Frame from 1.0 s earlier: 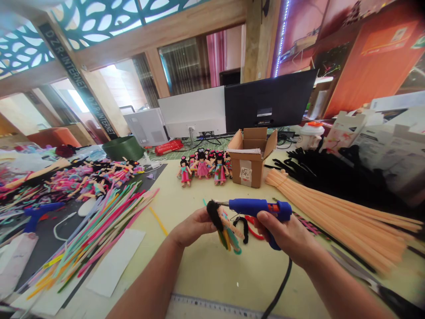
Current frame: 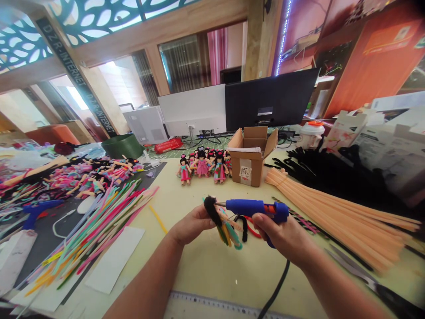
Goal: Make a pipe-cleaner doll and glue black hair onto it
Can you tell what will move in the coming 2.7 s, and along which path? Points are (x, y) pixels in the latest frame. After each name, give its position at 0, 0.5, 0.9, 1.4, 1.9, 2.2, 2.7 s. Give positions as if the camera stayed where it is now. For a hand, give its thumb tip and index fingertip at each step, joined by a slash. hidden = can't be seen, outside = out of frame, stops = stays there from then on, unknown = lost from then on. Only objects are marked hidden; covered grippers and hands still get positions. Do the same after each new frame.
right hand: (248, 212)/(260, 232) (248, 214)/(247, 226) (249, 215)/(252, 229) (248, 213)/(254, 228) (246, 214)/(247, 223) (245, 215)/(247, 224) (246, 224)/(258, 232)

